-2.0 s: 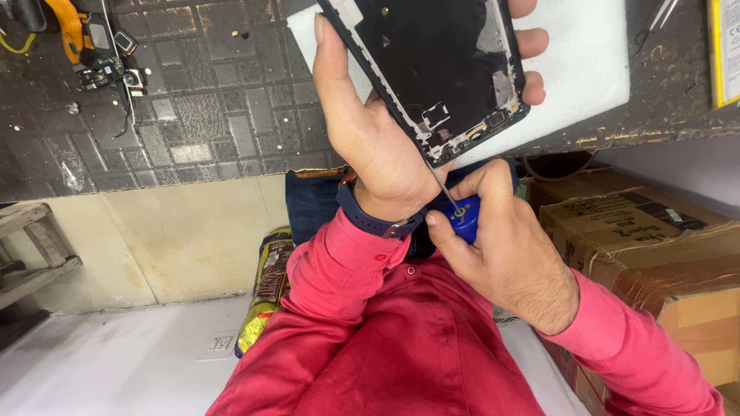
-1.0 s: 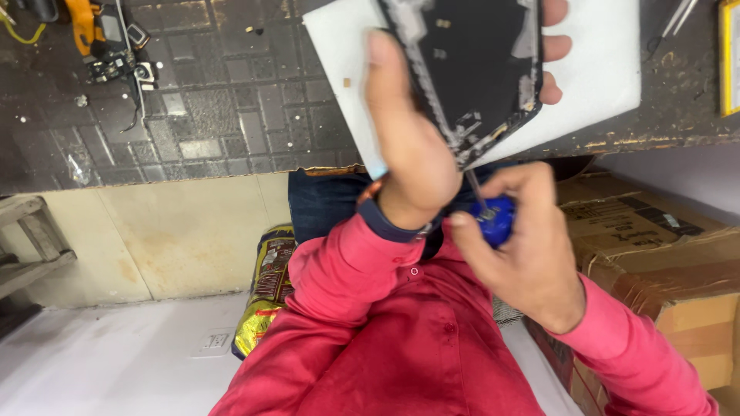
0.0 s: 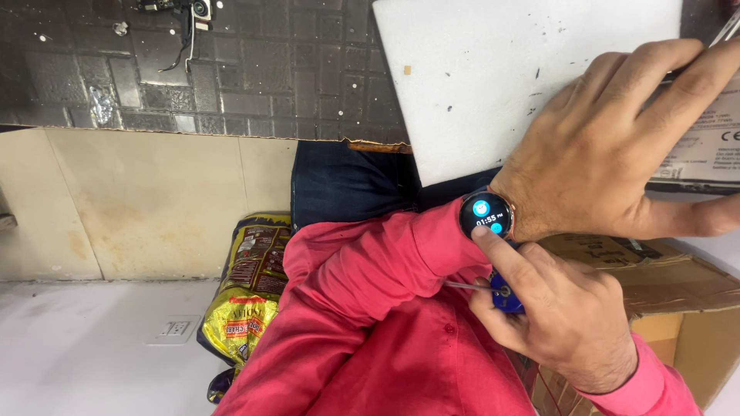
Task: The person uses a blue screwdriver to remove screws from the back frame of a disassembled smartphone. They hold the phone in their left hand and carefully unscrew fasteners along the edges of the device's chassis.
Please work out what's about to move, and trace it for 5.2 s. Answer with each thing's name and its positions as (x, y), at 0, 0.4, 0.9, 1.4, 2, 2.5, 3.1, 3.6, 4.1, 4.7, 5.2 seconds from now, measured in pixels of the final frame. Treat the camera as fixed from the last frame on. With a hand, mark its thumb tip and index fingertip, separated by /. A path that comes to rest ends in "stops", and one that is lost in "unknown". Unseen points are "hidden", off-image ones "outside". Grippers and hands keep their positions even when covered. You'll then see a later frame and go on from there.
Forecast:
black smartphone chassis: (703, 141) (701, 144) (625, 27) (533, 61) (523, 132) outside outside outside outside outside outside
blue screwdriver: (504, 292) (507, 292) (557, 278) (555, 224) (552, 271) (589, 193) (568, 216) (614, 269) (627, 332) (621, 354) (595, 339)
left hand: outside/(719, 56) outside/(715, 54) (548, 22)/outside (457, 26)/(595, 32) (470, 100)/(575, 108) outside outside outside outside (676, 59)/outside (679, 82)/outside
right hand: (479, 280)/(485, 224) (485, 278)/(502, 220) (514, 266)/(581, 211) (525, 220)/(543, 198) (521, 272)/(537, 248) (575, 201)/(583, 159) (547, 213)/(585, 173) (574, 265)/(643, 229) (585, 315)/(617, 296) (585, 331)/(614, 318) (561, 321)/(600, 303)

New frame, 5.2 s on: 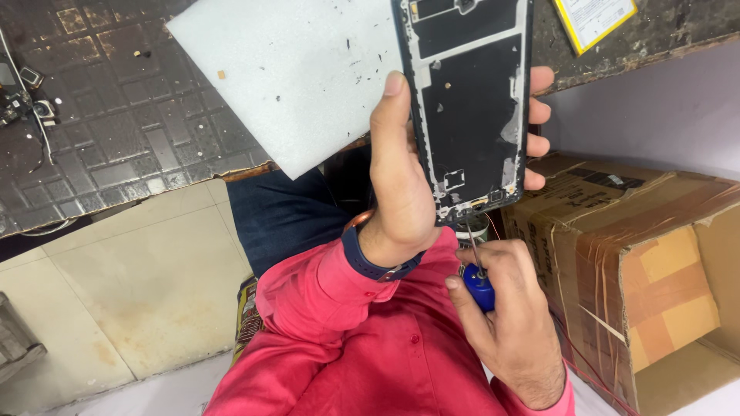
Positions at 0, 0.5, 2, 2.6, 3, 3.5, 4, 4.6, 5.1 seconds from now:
black smartphone chassis: (468, 102) (475, 107) (486, 113) stops
blue screwdriver: (480, 283) (476, 279) (469, 281) stops
left hand: (385, 76)/(516, 88) (392, 85)/(517, 94) (397, 89)/(522, 107) (398, 93)/(521, 103) (397, 93)/(519, 104) (398, 93)/(518, 105) (402, 96)/(518, 110) (405, 95)/(522, 108) (395, 92)/(514, 108)

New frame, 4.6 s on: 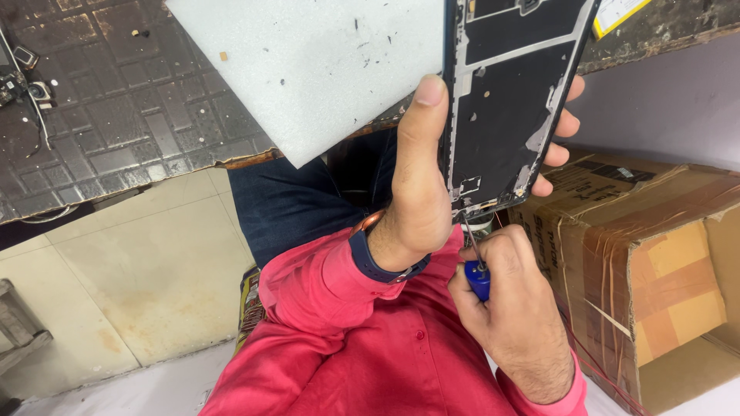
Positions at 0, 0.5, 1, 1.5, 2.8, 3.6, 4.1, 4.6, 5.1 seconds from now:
black smartphone chassis: (512, 102) (506, 101) (492, 94) (489, 89) (488, 96) (482, 91) (477, 89) stops
left hand: (420, 80)/(545, 95) (411, 77)/(537, 96) (398, 75)/(537, 91) (398, 71)/(547, 86) (394, 77)/(539, 88) (387, 75)/(530, 89) (380, 71)/(523, 85) (379, 69)/(522, 84) (376, 70)/(528, 78)

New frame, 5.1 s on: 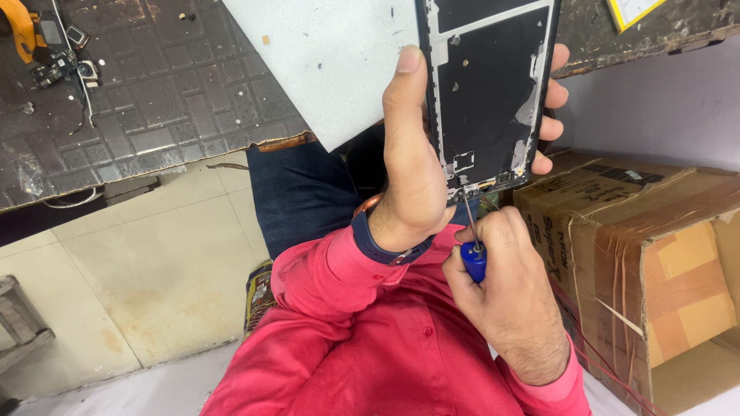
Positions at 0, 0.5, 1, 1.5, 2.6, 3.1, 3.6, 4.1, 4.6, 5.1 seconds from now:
black smartphone chassis: (489, 72) (489, 73) (489, 74) (490, 70) (494, 83) (495, 94) stops
blue screwdriver: (474, 258) (473, 259) (471, 259) (472, 260) (531, 297) (554, 294) (540, 284) (529, 282) stops
left hand: (398, 51)/(541, 62) (399, 51)/(539, 63) (400, 51)/(540, 62) (399, 51)/(540, 66) (396, 57)/(547, 86) (397, 64)/(548, 101) (408, 64)/(548, 102) (405, 65)/(546, 98) (404, 65)/(547, 95) (408, 67)/(548, 90)
right hand: (458, 252)/(475, 234) (456, 253)/(475, 235) (453, 254)/(472, 235) (456, 254)/(475, 234) (495, 278)/(520, 270) (513, 272)/(542, 264) (503, 270)/(536, 257) (495, 268)/(523, 257) (493, 268)/(520, 259) (494, 274)/(518, 264)

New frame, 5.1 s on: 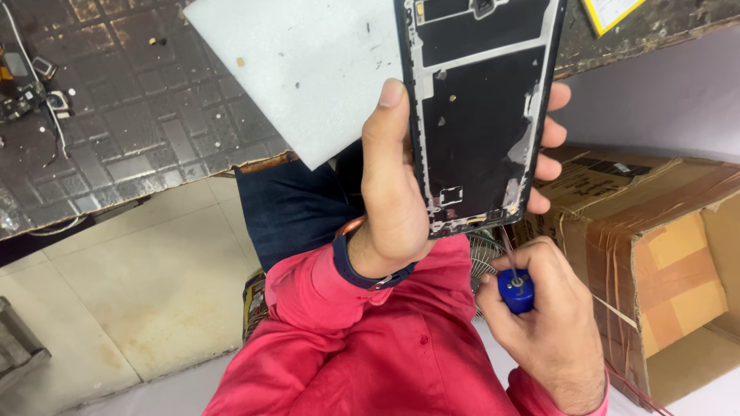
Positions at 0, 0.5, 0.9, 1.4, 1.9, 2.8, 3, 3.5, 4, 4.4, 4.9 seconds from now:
black smartphone chassis: (479, 104) (483, 98) (509, 111) (505, 109) (504, 108) (486, 98) (481, 93) (485, 100) (509, 113) (524, 117) (557, 135)
blue screwdriver: (516, 289) (494, 290) (492, 286) (488, 284) (482, 283) (516, 300) (588, 298) (604, 284) (592, 281) (585, 278) (564, 273)
left hand: (384, 79)/(527, 95) (395, 88)/(529, 95) (414, 98)/(540, 112) (411, 95)/(540, 108) (411, 90)/(541, 102) (390, 74)/(530, 86) (391, 70)/(524, 91) (391, 74)/(538, 97) (409, 83)/(550, 111) (422, 84)/(549, 119) (459, 104)/(563, 147)
right hand: (485, 278)/(507, 267) (464, 281)/(488, 267) (465, 274)/(486, 263) (464, 274)/(485, 261) (458, 273)/(477, 260) (478, 283)/(510, 270) (539, 269)/(595, 260) (555, 254)/(607, 252) (543, 250)/(594, 244) (537, 248)/(584, 243) (527, 243)/(564, 230)

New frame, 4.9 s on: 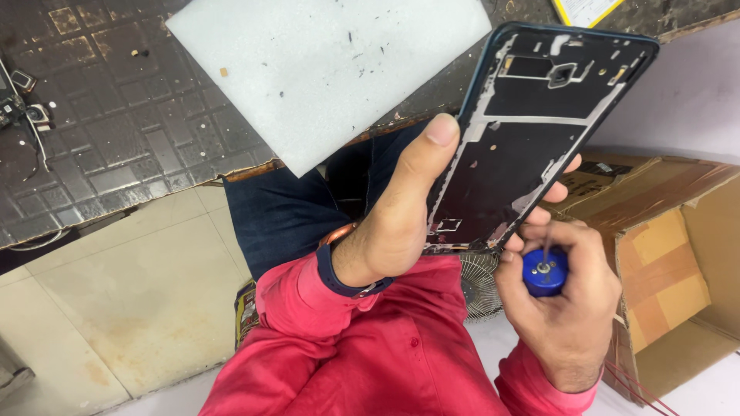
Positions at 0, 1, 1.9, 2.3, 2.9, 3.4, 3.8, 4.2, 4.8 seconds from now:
black smartphone chassis: (530, 141) (537, 145) (542, 150) (540, 151) (539, 148) (543, 147) (531, 134) stops
blue screwdriver: (545, 272) (535, 258) (530, 259) (527, 260) (532, 256) (515, 260) stops
left hand: (437, 114)/(536, 151) (456, 133)/(535, 174) (461, 135)/(536, 180) (461, 135)/(538, 183) (463, 125)/(535, 193) (469, 126)/(540, 178) (451, 115)/(531, 144) (446, 115)/(532, 141) (447, 113)/(524, 150)
right hand: (509, 245)/(542, 230) (502, 234)/(532, 219) (499, 233)/(529, 219) (498, 238)/(529, 221) (499, 232)/(530, 221) (489, 243)/(515, 221) (493, 237)/(522, 211) stops

